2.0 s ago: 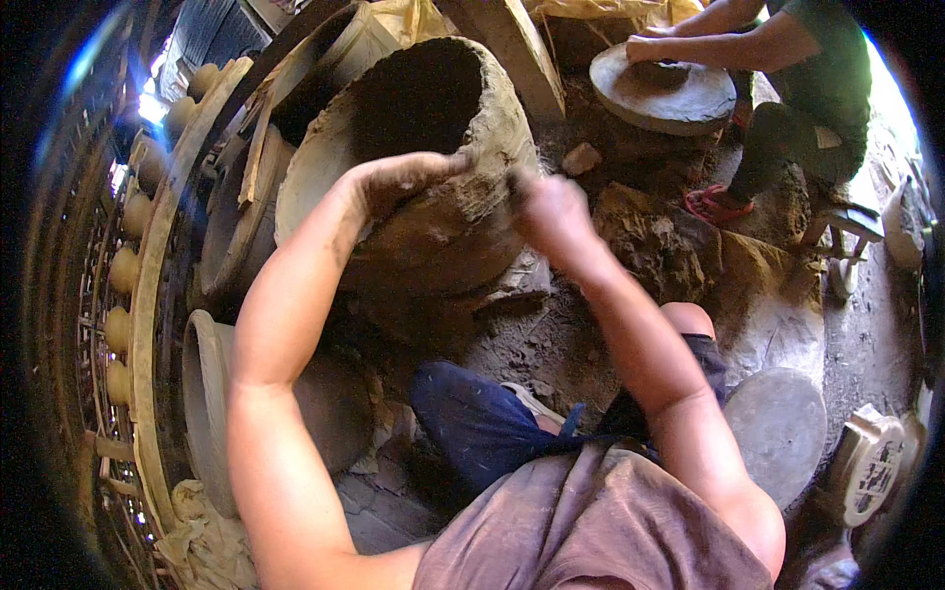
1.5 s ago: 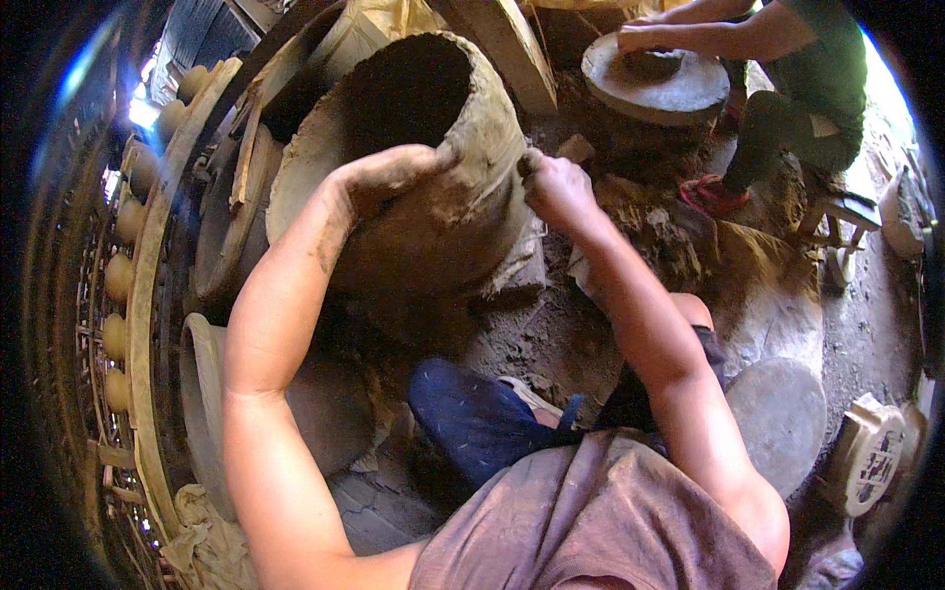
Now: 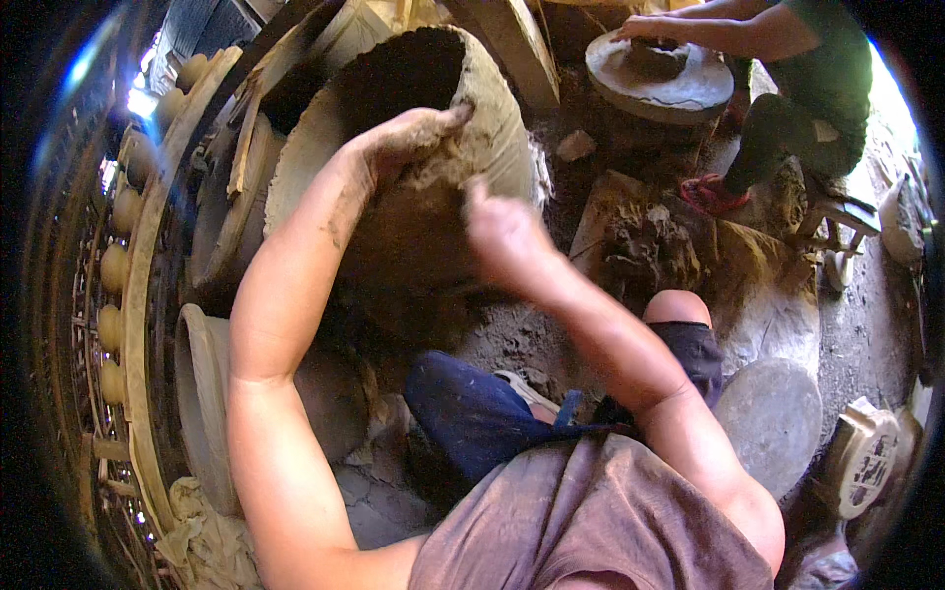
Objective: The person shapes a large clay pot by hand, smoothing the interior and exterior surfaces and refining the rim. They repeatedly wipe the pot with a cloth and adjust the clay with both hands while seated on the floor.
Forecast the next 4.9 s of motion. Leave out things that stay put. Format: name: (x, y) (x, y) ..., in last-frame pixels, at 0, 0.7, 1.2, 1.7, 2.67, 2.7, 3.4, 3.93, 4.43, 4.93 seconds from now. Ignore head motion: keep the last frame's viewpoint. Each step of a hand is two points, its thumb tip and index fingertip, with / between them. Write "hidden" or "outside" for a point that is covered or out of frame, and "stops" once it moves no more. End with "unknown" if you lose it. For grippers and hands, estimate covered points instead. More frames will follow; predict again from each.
left hand: (470, 116)/(487, 140) (446, 131)/(471, 153) (455, 131)/(481, 153) (445, 120)/(482, 141) (459, 105)/(499, 133) (451, 104)/(495, 130) (458, 143)/(475, 167) (460, 135)/(479, 157) (469, 110)/(493, 140) (468, 118)/(484, 145)
right hand: (484, 216)/(481, 183) (508, 179)/(508, 168) (515, 176)/(510, 155) (502, 186)/(499, 159) (469, 251)/(461, 223) (470, 247)/(461, 219) (510, 174)/(508, 156) (484, 210)/(486, 181) (465, 235)/(460, 200) (463, 244)/(456, 210)

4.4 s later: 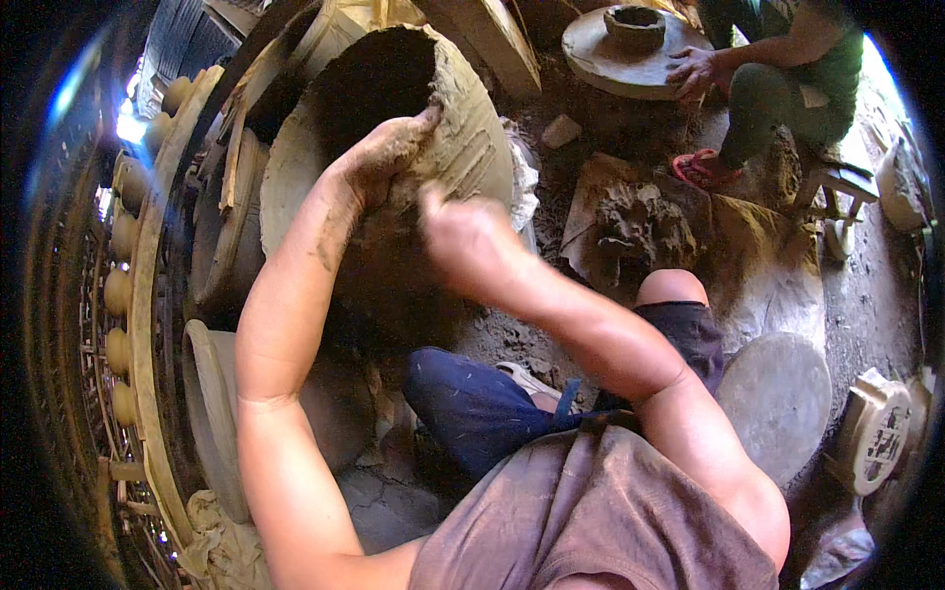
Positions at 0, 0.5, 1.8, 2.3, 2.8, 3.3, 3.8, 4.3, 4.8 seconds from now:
left hand: (439, 107)/(468, 133) (440, 114)/(460, 139) (427, 113)/(465, 135) (436, 106)/(468, 130) (445, 113)/(467, 132) (436, 132)/(464, 152) (435, 146)/(452, 160) (433, 132)/(460, 152) (435, 123)/(460, 141)
right hand: (447, 229)/(440, 195) (446, 239)/(437, 206) (462, 211)/(460, 174) (452, 225)/(444, 188) (435, 238)/(433, 219) (475, 179)/(472, 158) (504, 151)/(502, 140) (504, 142)/(501, 125) (505, 139)/(504, 129)

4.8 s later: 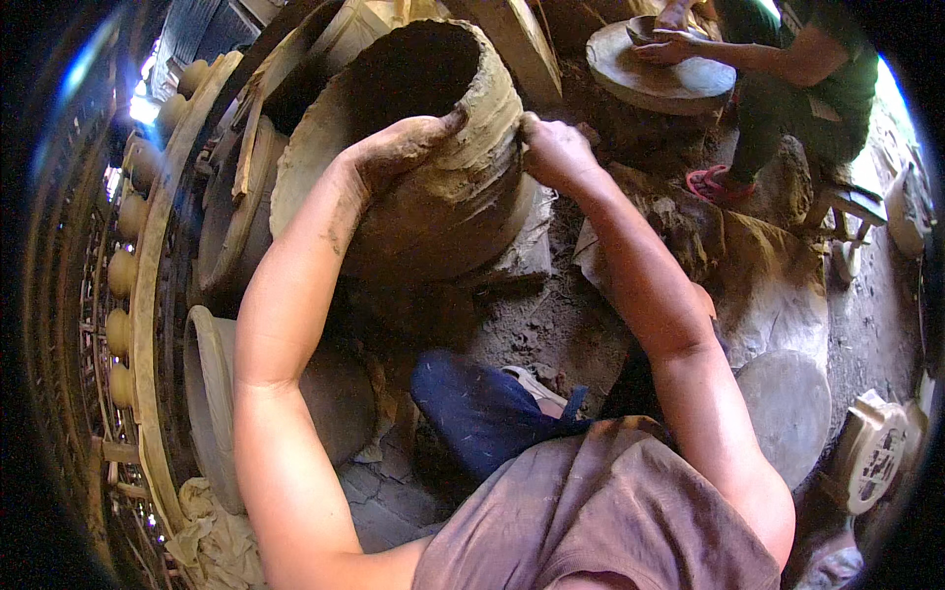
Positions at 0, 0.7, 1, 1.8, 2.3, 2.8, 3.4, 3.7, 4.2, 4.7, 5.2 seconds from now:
large wet clay pot: (403, 150) (407, 147) (403, 150) (403, 150) (400, 149) (398, 152) (396, 155) (391, 161) (384, 167) (384, 167) (404, 175)
left hand: (462, 122)/(485, 142) (442, 85)/(495, 87) (462, 97)/(488, 126) (437, 131)/(475, 115) (454, 111)/(477, 132) (457, 101)/(482, 125) (434, 97)/(486, 107) (460, 110)/(477, 144) (460, 107)/(486, 132) (412, 78)/(496, 142) (295, 124)/(300, 94)
right hand: (529, 143)/(528, 133) (465, 216)/(459, 180) (482, 190)/(481, 162) (518, 147)/(520, 128) (504, 152)/(503, 135) (478, 181)/(469, 153) (444, 229)/(435, 196) (481, 197)/(476, 154) (478, 226)/(461, 160) (456, 231)/(442, 183) (480, 249)/(469, 220)

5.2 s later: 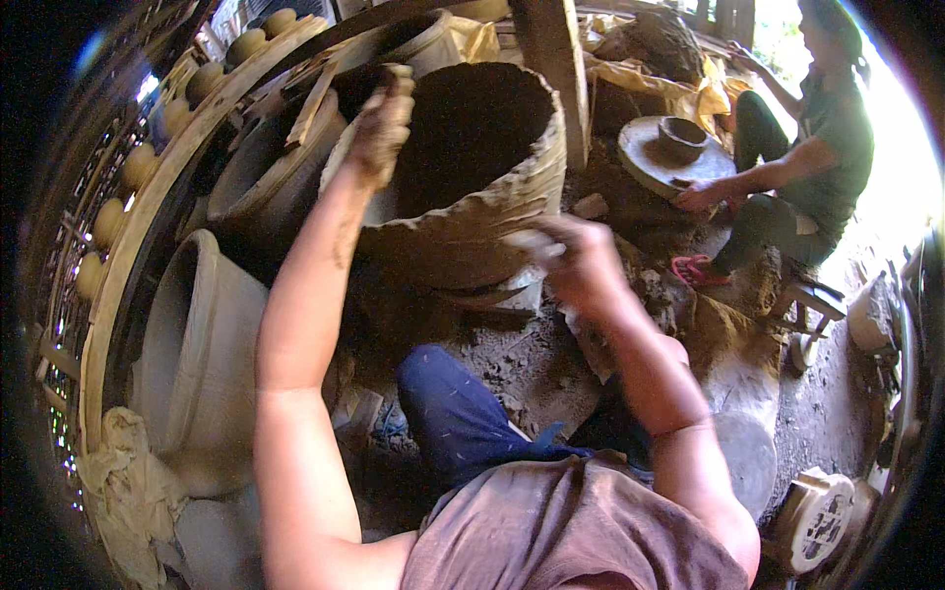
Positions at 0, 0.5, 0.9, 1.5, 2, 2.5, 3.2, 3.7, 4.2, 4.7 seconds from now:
large wet clay pot: (447, 177) (447, 177) (447, 177) (447, 177) (447, 177) (447, 177) (447, 177) (447, 177) (491, 216) (465, 192)
small clay-covered scraper: hidden hidden hidden hidden (634, 326) (617, 283) (721, 222) (526, 115) (412, 261) (393, 248)
left hand: (410, 97)/(413, 78) (345, 243)/(337, 237) (377, 293)/(369, 271) (396, 391)/(397, 367) (481, 361)/(496, 363) (592, 297)/(602, 297) (657, 293)/(654, 297) unknown
right hand: (524, 250)/(521, 225) (759, 269)/(763, 255) (677, 305)/(680, 298) (626, 330)/(623, 327) (633, 340)/(631, 324) (608, 263)/(611, 273) (708, 217)/(708, 218) (532, 118)/(519, 119) (415, 266)/(422, 267) (410, 248)/(402, 248)

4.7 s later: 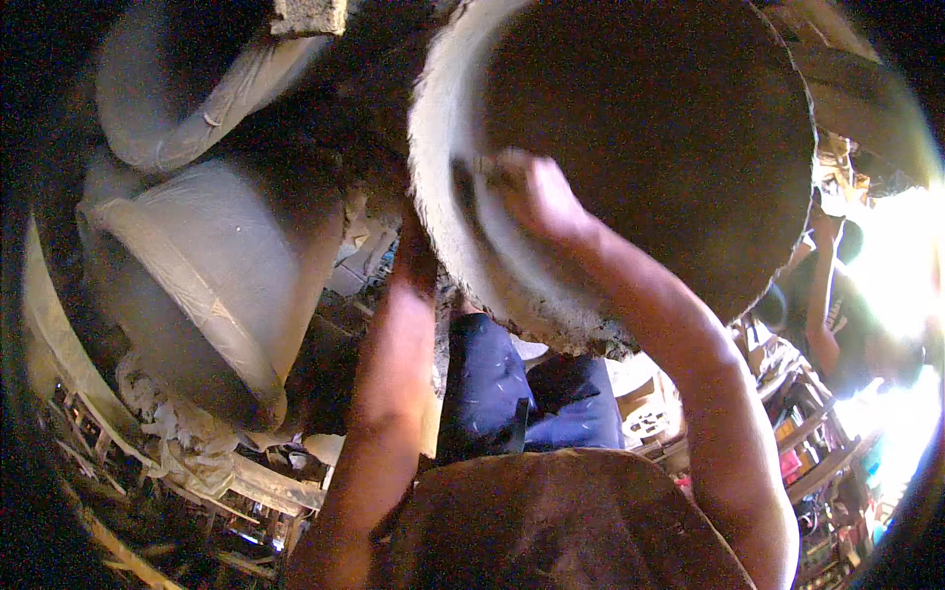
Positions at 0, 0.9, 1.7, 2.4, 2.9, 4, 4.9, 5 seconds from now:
large wet clay pot: (611, 165) (616, 151) (609, 148) (615, 145) (615, 147) stops
small clay-covered scraper: (475, 168) (482, 237) (481, 107) (478, 135) (486, 111) (476, 168) (488, 106) (483, 104)
right hand: (505, 191)/(489, 173) (504, 251)/(470, 218) (484, 138)/(480, 119) (492, 155)/(474, 134) (491, 145)/(475, 125) (497, 190)/(470, 167) (488, 149)/(480, 132) (484, 133)/(479, 116)

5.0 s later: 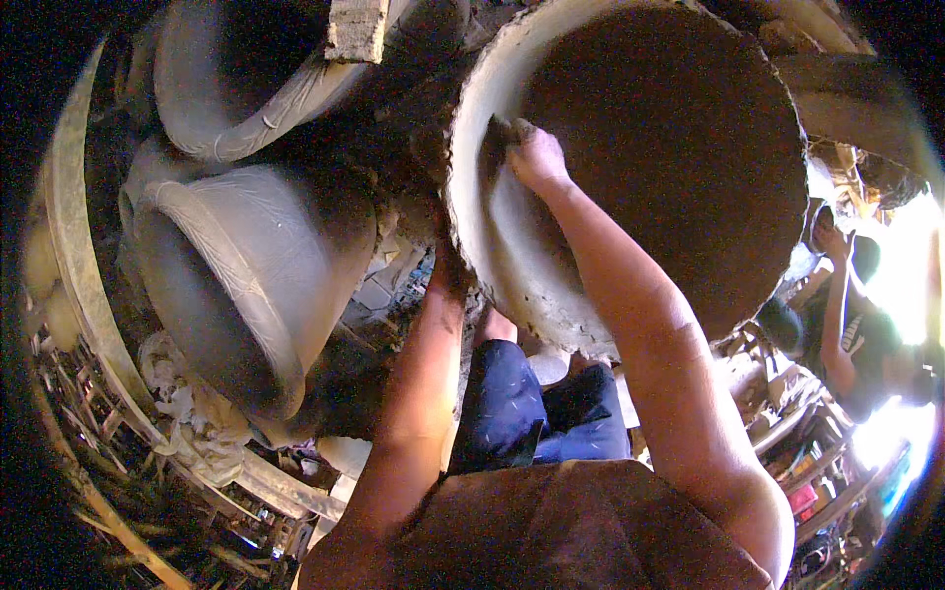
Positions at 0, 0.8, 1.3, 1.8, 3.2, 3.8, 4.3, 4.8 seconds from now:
small clay-covered scraper: (506, 130) (501, 251) (496, 226) (491, 183) (496, 190) (496, 154) (497, 206) (489, 265)
right hand: (507, 156)/(503, 141) (518, 274)/(493, 251) (513, 245)/(487, 223) (504, 205)/(479, 181) (514, 209)/(498, 186) (508, 173)/(503, 161) (507, 226)/(489, 212) (511, 294)/(486, 270)

